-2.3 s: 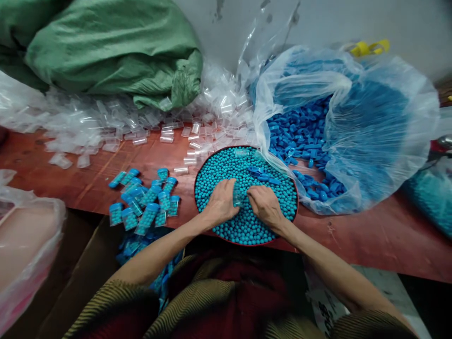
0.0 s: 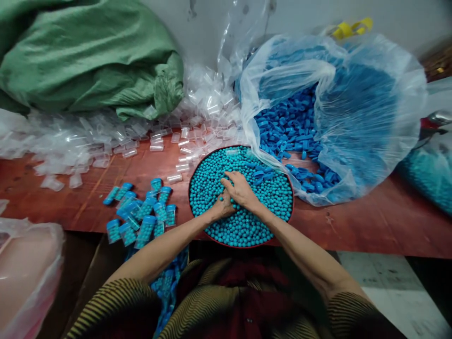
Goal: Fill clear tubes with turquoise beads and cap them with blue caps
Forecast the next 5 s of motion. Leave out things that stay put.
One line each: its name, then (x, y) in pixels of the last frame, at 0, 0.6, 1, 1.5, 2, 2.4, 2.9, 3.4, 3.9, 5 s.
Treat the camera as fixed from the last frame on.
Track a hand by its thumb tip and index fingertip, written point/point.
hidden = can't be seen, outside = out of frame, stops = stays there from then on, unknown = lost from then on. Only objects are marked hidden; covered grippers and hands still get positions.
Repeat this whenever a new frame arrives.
clear bead tube: hidden (232, 197) (234, 195) (227, 194) (229, 205) (231, 202) (233, 202) (233, 207) (236, 211) (205, 207)
blue cap: hidden hidden hidden hidden (264, 180) (246, 190) (237, 196) (234, 201) (238, 206) (207, 202)
left hand: (242, 205)/(242, 189) (235, 206)/(231, 194) (234, 204)/(232, 200) (226, 200)/(222, 198) (235, 206)/(231, 201) (236, 206)/(233, 202) (236, 206)/(234, 199) (239, 205)/(238, 194) (243, 208)/(241, 196) (208, 206)/(209, 196)
right hand: (222, 179)/(221, 173) (248, 200)/(245, 196) (249, 192)/(245, 191) (244, 179)/(245, 176) (259, 180)/(264, 173) (250, 191)/(244, 183) (246, 198)/(239, 195) (242, 204)/(238, 205) (248, 202)/(244, 186) (227, 216)/(228, 194)

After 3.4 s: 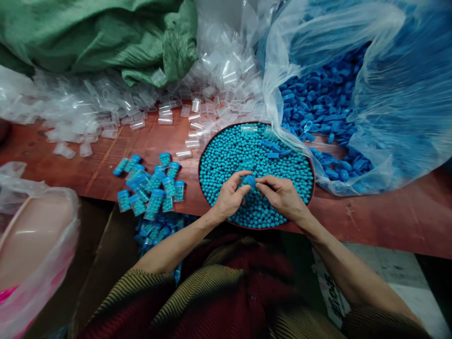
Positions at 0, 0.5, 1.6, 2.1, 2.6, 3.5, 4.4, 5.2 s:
clear bead tube: (246, 186) (250, 191) (215, 184) (179, 172) stops
clear bead tube: hidden hidden hidden (245, 175) (244, 176) (248, 177) (254, 182) (248, 185)
blue cap: (249, 180) (253, 185) (218, 179) (179, 165) (184, 164) stops
blue cap: hidden hidden hidden hidden (271, 165) (256, 175) (255, 173) (248, 178)
left hand: (252, 186)/(251, 174) (256, 189)/(254, 177) (218, 183)/(219, 174) (194, 172)/(190, 165) (246, 182)/(244, 174) (250, 183)/(249, 180) (254, 184)/(254, 169) (251, 182)/(252, 174)
right hand: (255, 185)/(250, 186) (263, 183)/(259, 166) (237, 196)/(239, 174) (271, 164)/(273, 165) (269, 168)/(267, 161) (262, 178)/(256, 172) (260, 175)/(254, 173) (258, 187)/(250, 179)

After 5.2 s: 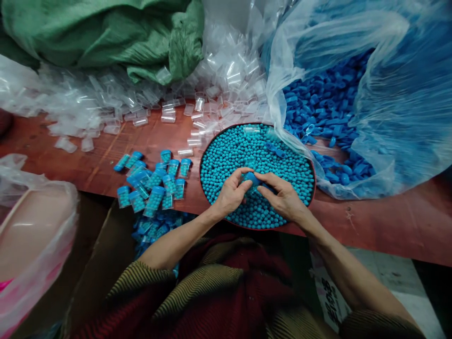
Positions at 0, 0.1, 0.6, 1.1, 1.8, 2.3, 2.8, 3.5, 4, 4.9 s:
clear bead tube: (249, 185) (249, 189) (251, 185) (252, 193) (188, 170) (195, 177) stops
clear bead tube: hidden hidden hidden hidden hidden (251, 171) (253, 172) (252, 174) (254, 173) (252, 182)
blue cap: (250, 178) (251, 184) (251, 177) (252, 184) (188, 163) (195, 169) stops
blue cap: hidden hidden hidden hidden (271, 145) (270, 169) (272, 169) (273, 169) (258, 170) (256, 177)
left hand: (253, 182)/(253, 174) (253, 186)/(254, 178) (254, 184)/(252, 167) (257, 187)/(254, 180) (193, 170)/(192, 161) (252, 177)/(250, 169) (253, 181)/(251, 174) (251, 177)/(252, 175) (252, 174)/(253, 173) (251, 182)/(256, 170)
right hand: (259, 187)/(252, 178) (260, 190)/(253, 180) (243, 200)/(250, 169) (239, 202)/(252, 176) (271, 151)/(271, 141) (270, 171)/(269, 171) (275, 169)/(266, 165) (277, 176)/(274, 178) (265, 173)/(258, 172) (259, 177)/(267, 187)

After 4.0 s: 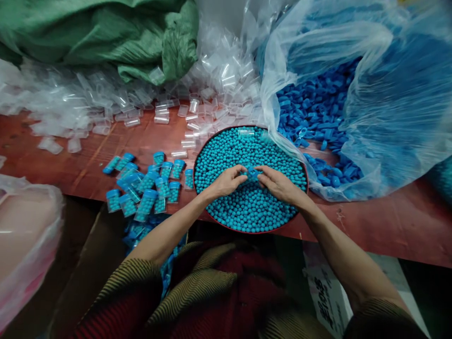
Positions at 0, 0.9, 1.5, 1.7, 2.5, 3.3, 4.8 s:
clear bead tube: (248, 176) (246, 185) (248, 189) (246, 187) (244, 190) (241, 190) (171, 173)
blue cap: (253, 173) (250, 181) (250, 183) (247, 180) (247, 184) (244, 185) (166, 168)
left hand: (246, 178)/(247, 177) (245, 185)/(250, 174) (247, 186)/(252, 178) (244, 184)/(248, 174) (250, 191)/(248, 173) (247, 193)/(247, 178) (193, 173)/(193, 165)
right hand: (259, 176)/(252, 175) (253, 181)/(261, 191) (252, 185)/(253, 191) (251, 185)/(246, 177) (256, 185)/(248, 187) (254, 183)/(253, 167) (248, 172)/(248, 164)

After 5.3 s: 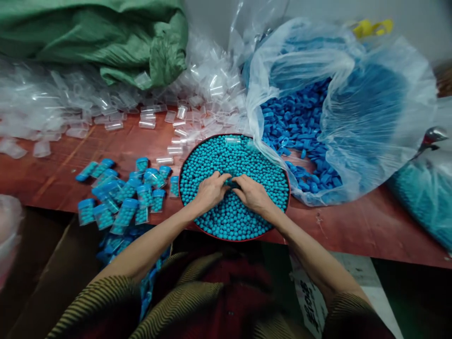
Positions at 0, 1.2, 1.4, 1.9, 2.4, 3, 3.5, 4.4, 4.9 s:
clear bead tube: (230, 183) (227, 182) (226, 185) (226, 188) (230, 187) (229, 192) (229, 192) (231, 198) (145, 180)
blue cap: hidden (291, 165) (297, 160) (239, 186) (240, 180) (231, 186) (233, 188) (231, 189) (148, 174)
left hand: (228, 185)/(230, 178) (231, 187)/(230, 183) (232, 187)/(232, 181) (231, 189)/(231, 182) (230, 190)/(232, 182) (233, 191)/(235, 179) (234, 192)/(234, 183) (232, 193)/(234, 185) (152, 175)/(147, 161)
right hand: (235, 188)/(231, 182) (283, 169)/(284, 168) (292, 165)/(297, 157) (245, 187)/(243, 186) (244, 185)/(239, 179) (240, 192)/(231, 188) (243, 186)/(241, 168) (217, 210)/(230, 179) (234, 178)/(232, 164)

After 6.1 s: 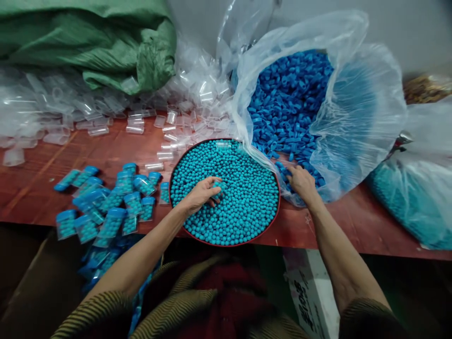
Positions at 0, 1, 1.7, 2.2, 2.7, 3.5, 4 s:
clear bead tube: (216, 188) (218, 190) (219, 189) (222, 191) (221, 194) (225, 194) (227, 206)
blue cap: (288, 174) (238, 181) (230, 176) (224, 185) (223, 188) (227, 189) (229, 196)
left hand: (225, 188)/(222, 182) (221, 192)/(222, 183) (223, 193)/(224, 185) (226, 194)/(226, 179) (226, 193)/(227, 180) (229, 198)/(227, 177) (232, 199)/(230, 192)
right hand: (288, 176)/(285, 169) (236, 185)/(239, 183) (231, 185)/(226, 172) (229, 187)/(223, 181) (231, 196)/(221, 189) (215, 213)/(224, 178) (217, 215)/(225, 187)

